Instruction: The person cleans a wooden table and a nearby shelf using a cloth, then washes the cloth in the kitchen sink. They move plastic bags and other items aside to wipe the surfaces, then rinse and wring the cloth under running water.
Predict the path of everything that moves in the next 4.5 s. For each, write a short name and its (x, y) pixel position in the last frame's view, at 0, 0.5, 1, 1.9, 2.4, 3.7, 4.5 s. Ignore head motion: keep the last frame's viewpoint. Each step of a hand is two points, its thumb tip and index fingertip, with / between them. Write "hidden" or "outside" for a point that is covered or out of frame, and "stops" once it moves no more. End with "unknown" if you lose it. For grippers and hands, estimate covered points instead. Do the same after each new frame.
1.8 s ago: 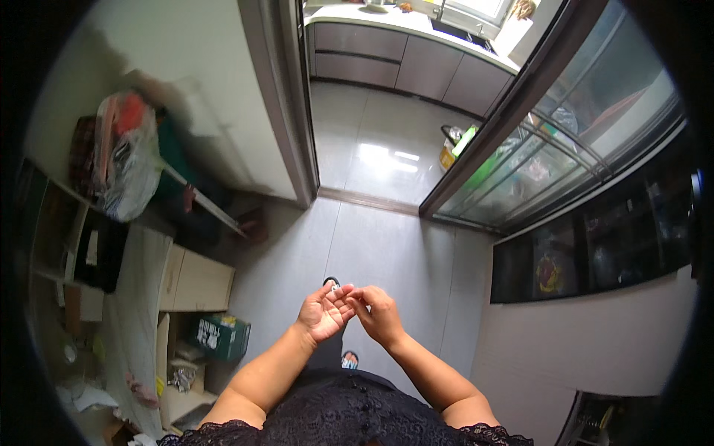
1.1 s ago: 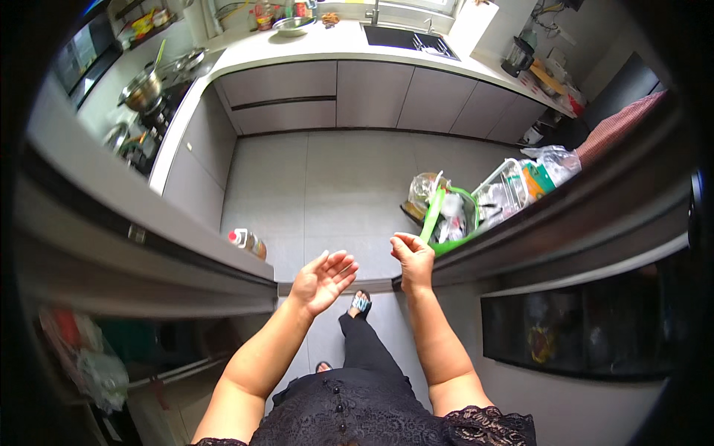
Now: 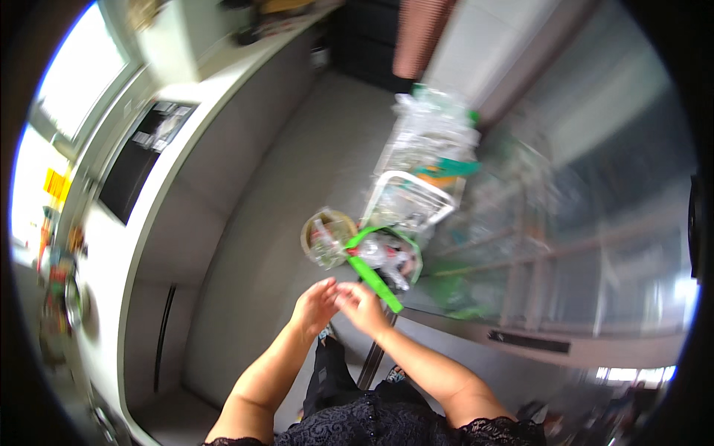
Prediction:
white and lilac paper gift bag: hidden outside outside outside outside (573, 445) (574, 436)
left hand: (323, 283)/(332, 282) (511, 385)/(510, 390) (549, 399)/(548, 400) outside outside (586, 431)/(582, 434) (587, 423)/(582, 426)
right hand: (338, 299)/(338, 290) (504, 401)/(506, 396) outside outside outside outside outside

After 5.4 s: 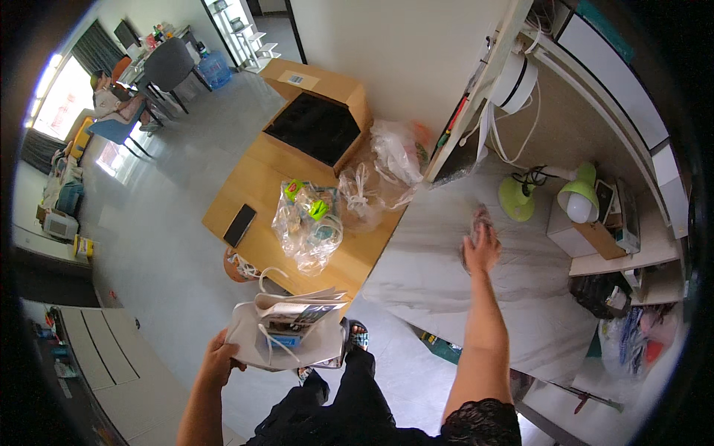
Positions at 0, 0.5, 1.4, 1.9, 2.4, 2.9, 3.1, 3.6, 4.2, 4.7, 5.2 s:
white and lilac paper gift bag: (288, 331) (283, 333) (282, 312) (325, 248) (346, 240) stops
pink cleaning cloth: (479, 232) (410, 239) (405, 310) (464, 253) (464, 268) (470, 319) (507, 302) (427, 296) (324, 347) (320, 324) (289, 274)
left hand: (236, 348)/(245, 333) (230, 353)/(238, 343) (235, 345)/(240, 336) (298, 290)/(297, 282) (334, 282)/(340, 289) (319, 297)/(319, 297) (325, 303)/(325, 305) (294, 312)/(294, 311) (228, 296)/(231, 295) (230, 279)/(228, 274) (246, 248)/(235, 224)
right hand: (468, 239)/(480, 224) (424, 253)/(421, 248) (401, 333)/(399, 327) (456, 272)/(461, 259) (471, 282)/(472, 270) (479, 327)/(479, 318) (493, 315)/(502, 300) (439, 303)/(442, 286) (331, 352)/(334, 343) (329, 325)/(332, 319) (278, 278)/(293, 268)

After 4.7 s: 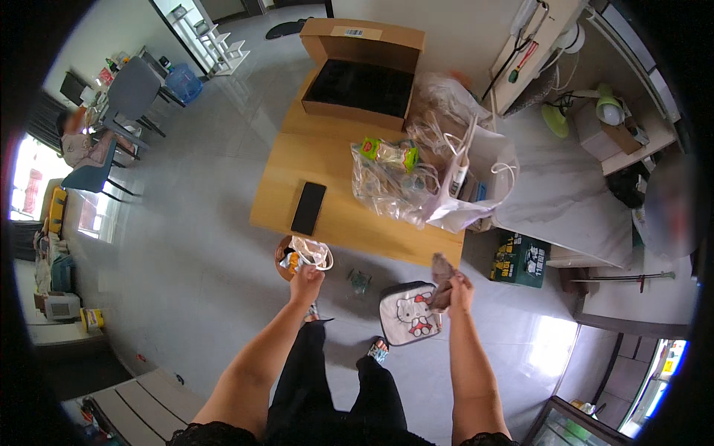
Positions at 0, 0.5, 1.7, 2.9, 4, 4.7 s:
pink cleaning cloth: (442, 281) (387, 240) (326, 229) (339, 231) (297, 166) (293, 145)
black smartphone: (309, 209) (315, 205) (332, 162) (335, 78) (328, 88) (328, 88)
left hand: (321, 272)/(313, 268) (321, 233)/(301, 209) (326, 184)/(316, 174) (337, 105)/(321, 89) (250, 192)/(252, 196) (246, 194)/(250, 203)
right hand: (454, 277)/(453, 272) (377, 251)/(392, 234) (331, 243)/(329, 232) (335, 252)/(338, 237) (294, 180)/(288, 170) (282, 160)/(276, 147)

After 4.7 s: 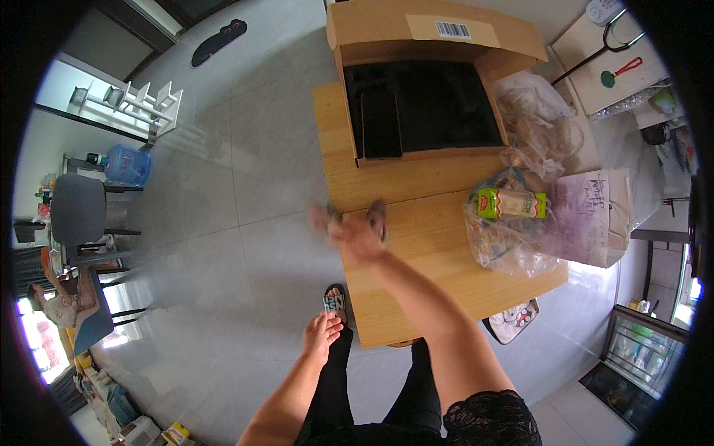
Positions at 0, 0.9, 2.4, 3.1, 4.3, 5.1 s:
pink cleaning cloth: (350, 222) (418, 294) (468, 289) stops
green snack packet: (511, 204) (511, 204) (590, 286) (494, 232) (447, 215) (474, 209)
clear plastic bag of snacks: (510, 225) (510, 225) (531, 232) (474, 235) (425, 239) (441, 240)
white plastic bag: (535, 100) (535, 100) (535, 100) (535, 100) (526, 100) (491, 226)
clear plastic bag with green print: hidden hidden hidden hidden (563, 105) (547, 241)
left hand: (323, 313)/(331, 315) (424, 271)/(420, 260) (517, 291)/(515, 287) (440, 249)/(442, 223) (270, 203)/(316, 199) (367, 176)/(381, 174)
right hand: (342, 246)/(324, 233) (406, 314)/(394, 302) (585, 301)/(583, 269) (520, 241)/(543, 218) (505, 106)/(532, 98) (503, 271)/(515, 248)

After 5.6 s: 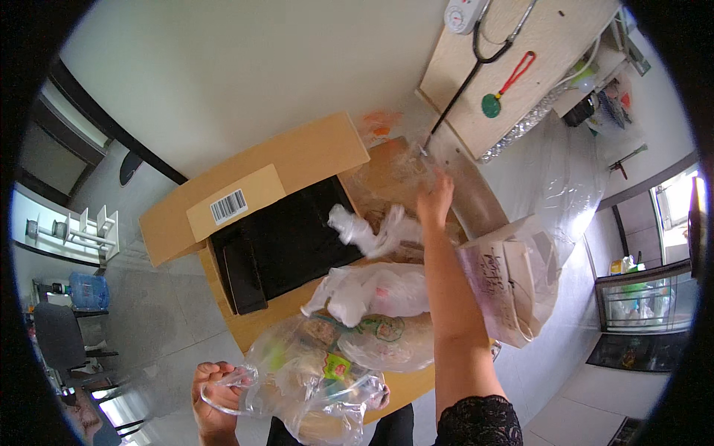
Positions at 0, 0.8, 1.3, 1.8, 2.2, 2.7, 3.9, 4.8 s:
clear plastic bag of snacks: (310, 377) (314, 397) stops
white plastic bag: (374, 292) (374, 292) (374, 292) (374, 292) (371, 305) (408, 284) outside outside
small crumpled white plastic bag: (370, 231) (325, 242) (325, 242) (325, 242) (349, 253) (355, 207) hidden hidden
clear plastic bag with green print: (388, 341) (388, 341) (388, 341) (388, 341) (388, 341) (388, 341) (385, 380) hidden
clear plastic bag with orange print: (396, 151) (446, 212) outside outside (345, 438) (351, 441) (345, 426) outside
left hand: (208, 386)/(214, 368) (274, 403)/(256, 366) (383, 392)/(363, 342) (300, 416)/(284, 386) (294, 422)/(276, 388) (286, 426)/(267, 393) (340, 418)/(346, 403) outside
right hand: (417, 187)/(438, 173) (474, 278)/(474, 267) (518, 390)/(510, 369) (332, 273)/(344, 220) (368, 283)/(377, 242) (432, 314)/(439, 293) (377, 420)/(379, 402) outside

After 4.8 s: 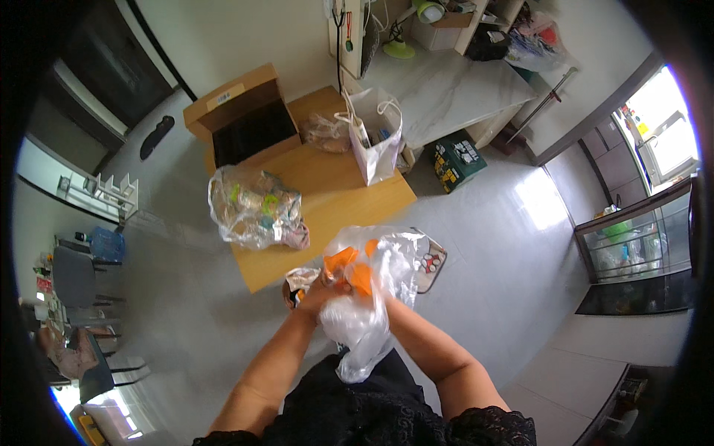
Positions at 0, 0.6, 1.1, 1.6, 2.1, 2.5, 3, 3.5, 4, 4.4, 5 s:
clear plastic bag with orange print: (370, 279) (460, 307) (578, 264) (564, 171) (575, 107) (562, 65) hidden hidden hidden hidden hidden
left hand: (347, 285)/(344, 264) (446, 273)/(458, 265) (571, 244)/(576, 252) (564, 160)/(566, 163) (572, 109)/(572, 100) (547, 52)/(544, 49) (532, 8)/(529, 7) (529, 45)/(523, 44) (520, 60)/(513, 51) (520, 48)/(517, 47) (514, 39)/(512, 37)
right hand: (345, 292)/(337, 270) (502, 315)/(487, 275) (569, 289)/(568, 284) (599, 187)/(597, 177) (587, 106)/(570, 99) (560, 65)/(559, 64) (537, 47)/(532, 39) (515, 49)/(512, 45) (537, 87)/(538, 84) (518, 54)/(524, 44) (529, 35)/(526, 30)

